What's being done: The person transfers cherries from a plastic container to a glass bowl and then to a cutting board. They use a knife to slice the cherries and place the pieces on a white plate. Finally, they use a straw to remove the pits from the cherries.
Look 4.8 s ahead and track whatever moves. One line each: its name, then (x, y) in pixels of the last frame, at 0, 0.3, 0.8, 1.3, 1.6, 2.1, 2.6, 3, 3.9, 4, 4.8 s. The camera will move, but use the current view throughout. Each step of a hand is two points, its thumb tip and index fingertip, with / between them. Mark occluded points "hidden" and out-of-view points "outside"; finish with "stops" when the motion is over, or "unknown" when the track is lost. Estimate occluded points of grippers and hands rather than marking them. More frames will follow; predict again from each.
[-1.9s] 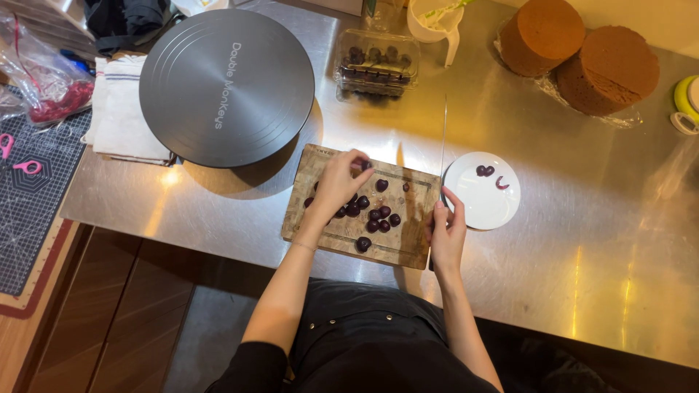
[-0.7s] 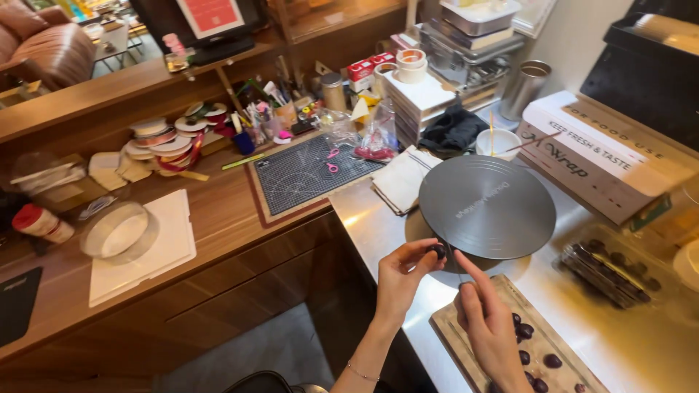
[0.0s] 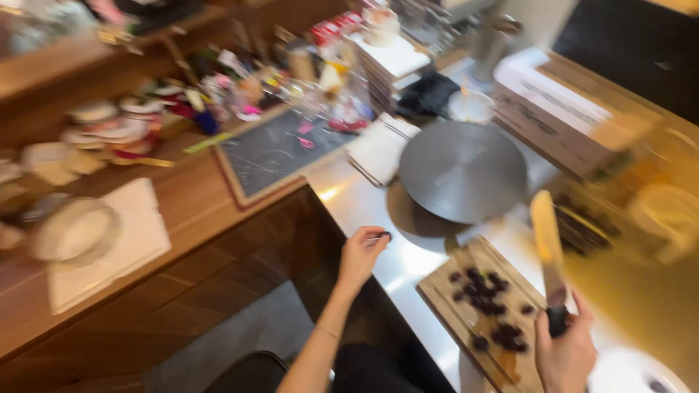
black-handled knife: (552, 267) (582, 304) hidden hidden hidden (553, 271) stops
white straw: hidden hidden hidden hidden (238, 57) (479, 184) outside outside outside outside outside
dark cherry: (386, 236) (457, 280) hidden hidden hidden (440, 139) (640, 341) (628, 334) (617, 337) (620, 339) (625, 343)
left hand: (387, 238)/(384, 233) (460, 285)/(462, 275) (271, 149)/(276, 153) (248, 80)/(242, 77) (234, 53)/(231, 55) (468, 146)/(465, 142) (639, 331)/(656, 334) (630, 332)/(634, 326) (630, 336)/(629, 329) (633, 337)/(630, 331) (639, 343)/(635, 334)
right hand: (543, 313)/(577, 293) (586, 357)/(610, 338) (552, 284)/(563, 262) unknown

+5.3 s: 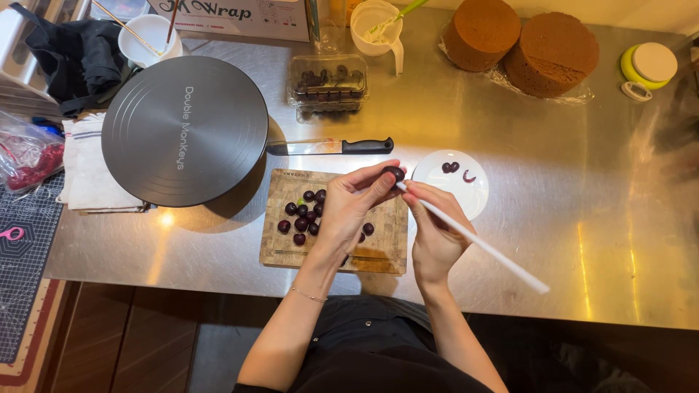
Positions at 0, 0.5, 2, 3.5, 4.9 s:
white straw: (472, 237) (385, 227) (403, 250) (397, 233) (398, 232)
dark cherry: (393, 177) (361, 168) (385, 187) (391, 187) (392, 186)
left hand: (391, 172)/(395, 162) (365, 158)/(382, 168) (392, 175)/(407, 194) (378, 170)/(404, 190) (381, 169)/(407, 190)
right hand: (402, 193)/(407, 188) (399, 217)/(376, 198) (404, 216)/(391, 231) (400, 215)/(389, 237) (400, 212)/(392, 226)

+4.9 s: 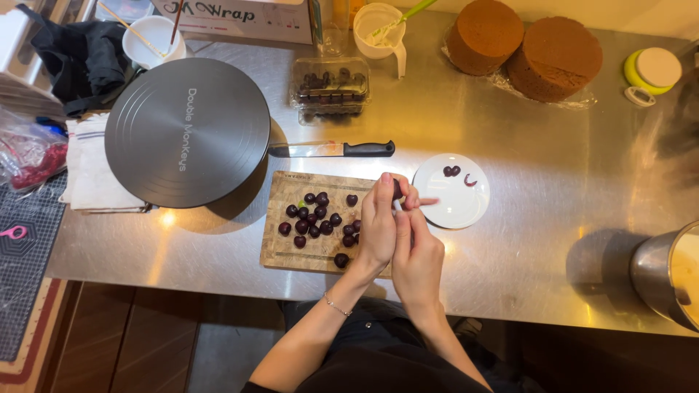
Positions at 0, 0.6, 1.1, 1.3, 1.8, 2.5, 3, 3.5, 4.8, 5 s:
white straw: (401, 235) (405, 257) (432, 239) (435, 237) (431, 233) (432, 242) (437, 237) (429, 237) (415, 238) (414, 238)
dark cherry: (395, 189) (393, 191) (399, 176) (399, 176) (380, 168) (384, 171) (377, 174) (369, 175) (388, 177) (391, 180)
left hand: (385, 172)/(411, 193) (384, 172)/(410, 195) (390, 175)/(398, 155) (404, 192)/(397, 161) (382, 175)/(375, 154) (383, 179)/(380, 152) (381, 183)/(373, 157) (364, 173)/(379, 157) (377, 165)/(400, 163) (382, 161)/(406, 172)
right hand: (402, 215)/(395, 228) (401, 210)/(393, 234) (411, 199)/(409, 195) (413, 199)/(410, 192) (419, 207)/(407, 187) (410, 207)/(405, 197) (407, 204)/(406, 194) (400, 204)/(392, 190) (399, 203)/(392, 192) (402, 206)/(396, 198)

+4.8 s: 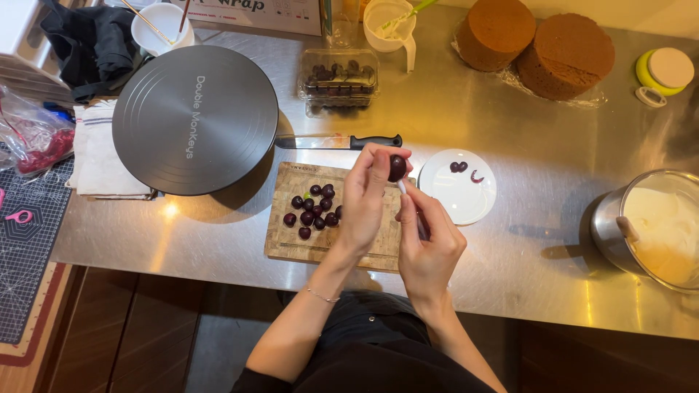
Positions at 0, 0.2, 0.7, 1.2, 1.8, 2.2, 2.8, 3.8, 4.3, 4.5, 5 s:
white straw: (422, 229) (420, 230) (417, 227) (425, 219) (439, 250) (450, 272) (457, 272) hidden hidden hidden (461, 265)
dark cherry: (395, 167) (397, 170) (398, 174) (399, 173) (402, 178) (405, 177) (413, 183) (447, 192) (451, 193) (459, 191) (466, 191)
left hand: (385, 155)/(408, 154) (390, 151)/(414, 163) (393, 156)/(413, 178) (401, 164)/(415, 181) (415, 173)/(430, 177) (419, 194)/(413, 163) (414, 188)/(415, 170) (398, 164)/(408, 157) (409, 174)/(413, 162) (401, 170)/(407, 166) (394, 192)/(394, 183)
right hand: (405, 194)/(399, 182) (409, 198)/(403, 189) (406, 201)/(400, 200) (409, 196)/(401, 199) (415, 197)/(407, 204) (416, 199)/(406, 199) (419, 205)/(428, 200) (443, 211)/(446, 178) (449, 211)/(453, 181) (454, 208)/(458, 179) (461, 201)/(464, 191)

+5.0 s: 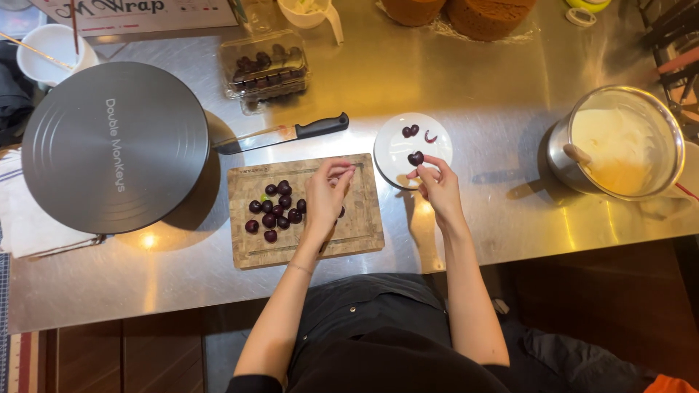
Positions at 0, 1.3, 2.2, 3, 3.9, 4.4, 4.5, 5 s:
white straw: (434, 229) (414, 214) (402, 215) (403, 216) (399, 211) (402, 210) (403, 212) (401, 216)
dark cherry: hidden (318, 179) (353, 157) (353, 159) (367, 165) stops
small red cherry pit: (356, 166) (352, 190) (352, 190) (352, 190) hidden hidden hidden hidden
left hand: (351, 174)/(348, 165) (321, 172)/(323, 164) (346, 160)/(350, 138) (350, 161)/(352, 142) (366, 167)/(362, 146) (370, 162)/(367, 139) (375, 164)/(371, 140) (368, 161)/(370, 142)
right hand: (420, 167)/(421, 156) (409, 181)/(395, 179) (376, 187)/(372, 177) (376, 185)/(369, 174) (373, 181)/(370, 167) (379, 181)/(378, 165) (380, 180)/(379, 165) (378, 186)/(377, 170)

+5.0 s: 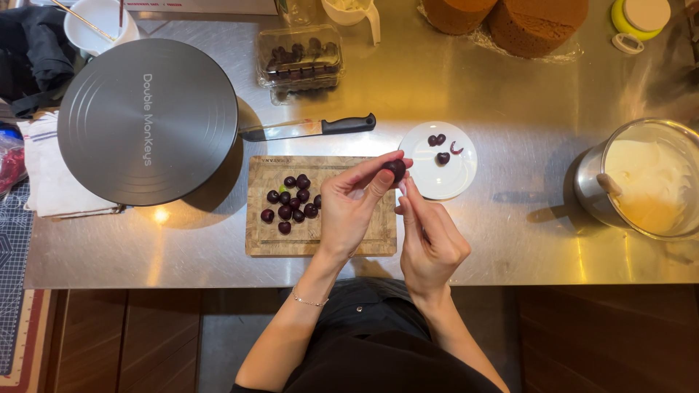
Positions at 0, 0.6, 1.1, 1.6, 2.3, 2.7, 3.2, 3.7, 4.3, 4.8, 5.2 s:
dark cherry: (393, 171) (393, 168) (396, 172) (398, 169) (394, 177) (397, 177) (400, 177) (402, 177) (401, 186) (408, 190) (412, 193)
left hand: (397, 170)/(401, 150) (393, 169)/(399, 148) (396, 172)/(398, 151) (402, 173)/(401, 152) (387, 171)/(398, 155) (393, 172)/(399, 157) (394, 174)/(401, 159) (401, 176)/(401, 159) (413, 199)/(396, 169) (412, 198)/(404, 174) (413, 199)/(408, 179)
right hand: (404, 196)/(406, 180) (406, 193)/(408, 176) (404, 194)/(407, 178) (407, 192)/(410, 176) (404, 200)/(407, 187) (404, 200)/(407, 188) (406, 198)/(409, 185) (406, 192)/(410, 180) (404, 200)/(405, 185) (412, 206)/(418, 193) (416, 213)/(422, 198)

